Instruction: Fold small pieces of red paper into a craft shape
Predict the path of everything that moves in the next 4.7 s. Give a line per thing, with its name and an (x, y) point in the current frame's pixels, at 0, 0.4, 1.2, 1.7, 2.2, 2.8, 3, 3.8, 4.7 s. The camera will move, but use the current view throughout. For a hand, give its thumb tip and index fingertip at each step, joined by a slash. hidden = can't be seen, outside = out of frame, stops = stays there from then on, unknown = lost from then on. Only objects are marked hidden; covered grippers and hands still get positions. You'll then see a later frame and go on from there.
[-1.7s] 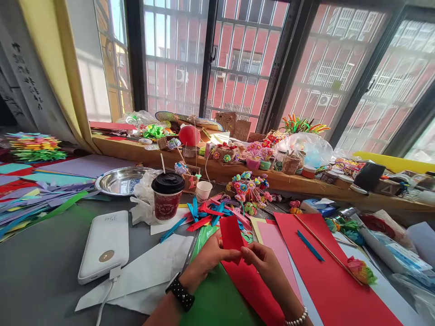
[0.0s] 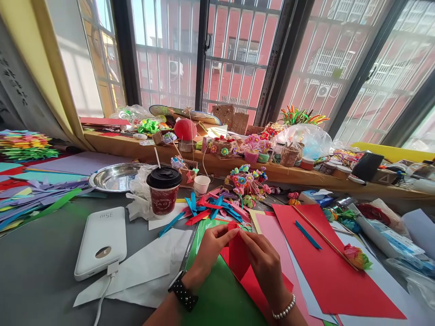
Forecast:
small red paper piece: (238, 253) (233, 253) (234, 257) (235, 258) (232, 268) (230, 267) (228, 263) (227, 261) (232, 223)
left hand: (238, 230)/(241, 233) (237, 230)/(237, 231) (242, 244)/(237, 225) (245, 245)/(238, 226) (243, 255)/(241, 233) (243, 257)/(241, 234) (241, 253)/(238, 231) (240, 254)/(239, 234) (233, 227)/(233, 226)
right hand: (248, 245)/(239, 232) (246, 241)/(238, 231) (247, 237)/(243, 244) (246, 236)/(244, 245) (244, 240)/(246, 253) (241, 243)/(246, 258) (241, 240)/(245, 256) (242, 241)/(248, 256) (247, 240)/(244, 230)

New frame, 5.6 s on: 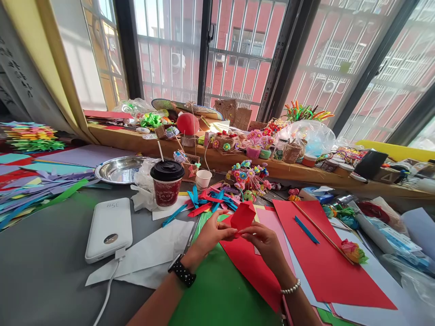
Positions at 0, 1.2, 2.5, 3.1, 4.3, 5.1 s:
small red paper piece: (243, 218) (240, 219) (235, 221) (233, 223) (230, 220) (238, 235)
left hand: (239, 229)/(230, 212) (243, 237)/(237, 218) (240, 233)/(230, 216) (239, 231)/(229, 217) (239, 228)/(234, 220) (232, 228)/(230, 227)
right hand: (244, 234)/(241, 235) (244, 229)/(243, 236) (239, 237)/(242, 248) (243, 228)/(240, 243) (241, 233)/(241, 244) (249, 231)/(246, 237)

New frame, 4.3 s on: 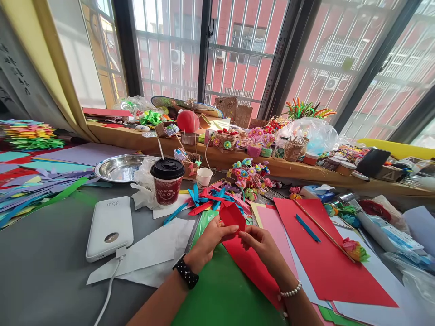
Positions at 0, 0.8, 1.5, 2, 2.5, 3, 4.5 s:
small red paper piece: (232, 218) (239, 233) (239, 228) (239, 233) (242, 231) (242, 231) (241, 223)
left hand: (240, 226)/(235, 218) (234, 226)/(231, 225) (230, 227)/(235, 223) (236, 224)/(237, 228) (238, 222)/(242, 226) (239, 228)/(238, 225) (237, 223)/(230, 212)
right hand: (243, 232)/(242, 242) (251, 229)/(247, 235) (253, 229)/(247, 224) (252, 230)/(244, 226) (252, 225)/(245, 227) (253, 225)/(247, 227) (256, 222)/(256, 233)

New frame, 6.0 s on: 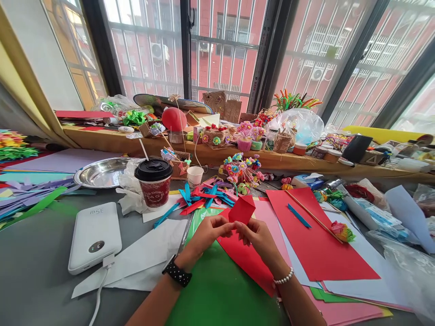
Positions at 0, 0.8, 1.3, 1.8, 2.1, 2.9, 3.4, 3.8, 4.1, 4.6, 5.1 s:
small red paper piece: (241, 211) (241, 211) (241, 212) (236, 219) (236, 221) (233, 220) (231, 226) (232, 230) (233, 228) (233, 233) (233, 229)
left hand: (237, 224)/(232, 233) (235, 226)/(232, 233) (234, 227)/(229, 234) (228, 220)/(229, 220) (228, 216)/(229, 215) (226, 216)/(229, 213) (230, 220)/(231, 222) (231, 223)/(233, 224) (230, 223)/(232, 223) (233, 225)/(233, 230) (230, 223)/(230, 226)
right hand: (238, 223)/(237, 234) (237, 221)/(238, 233) (238, 220)/(238, 234) (247, 215)/(240, 218) (248, 216)/(244, 215) (246, 220)/(241, 217) (244, 222)/(239, 219) (241, 223)/(237, 225) (241, 222)/(237, 224) (238, 224)/(236, 229) (242, 220)/(239, 226)

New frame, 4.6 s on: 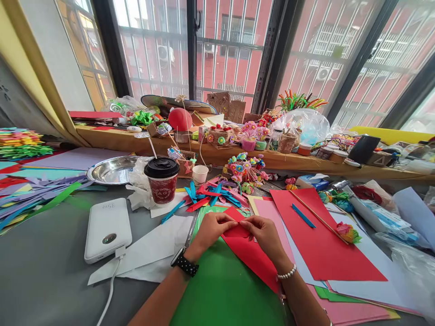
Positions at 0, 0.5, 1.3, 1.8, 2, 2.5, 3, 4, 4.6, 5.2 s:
small red paper piece: (237, 230) (237, 226) (238, 225) (237, 231) (238, 224) (233, 213) (231, 214) (233, 221) (235, 222) (234, 225)
left hand: (237, 222)/(237, 227) (234, 220)/(234, 224) (233, 217)/(233, 222) (237, 233)/(237, 236) (234, 223)/(232, 226) (234, 213)/(230, 216) (237, 221)/(236, 223) (231, 219)/(232, 219) (233, 220)/(236, 216) (234, 216)/(236, 223)
right hand: (242, 221)/(240, 226) (246, 217)/(243, 224) (249, 214)/(247, 223) (241, 224)/(242, 232) (247, 216)/(244, 213) (239, 221)/(236, 230) (242, 218)/(240, 227) (243, 221)/(241, 224) (246, 221)/(239, 219) (246, 223)/(238, 221)

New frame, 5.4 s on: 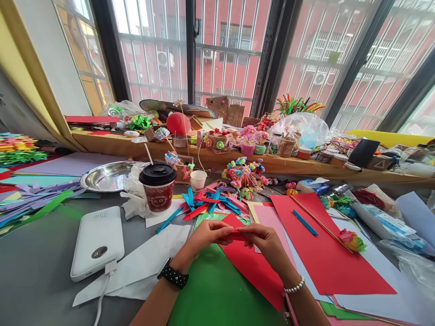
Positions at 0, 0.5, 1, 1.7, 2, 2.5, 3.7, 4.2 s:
right hand: (246, 233)/(238, 231) (243, 230)/(239, 234) (242, 231)/(239, 236) (244, 229)/(240, 234) (241, 233)/(237, 235) (240, 235)/(237, 240) (246, 234)/(239, 233) (243, 232)/(237, 233)

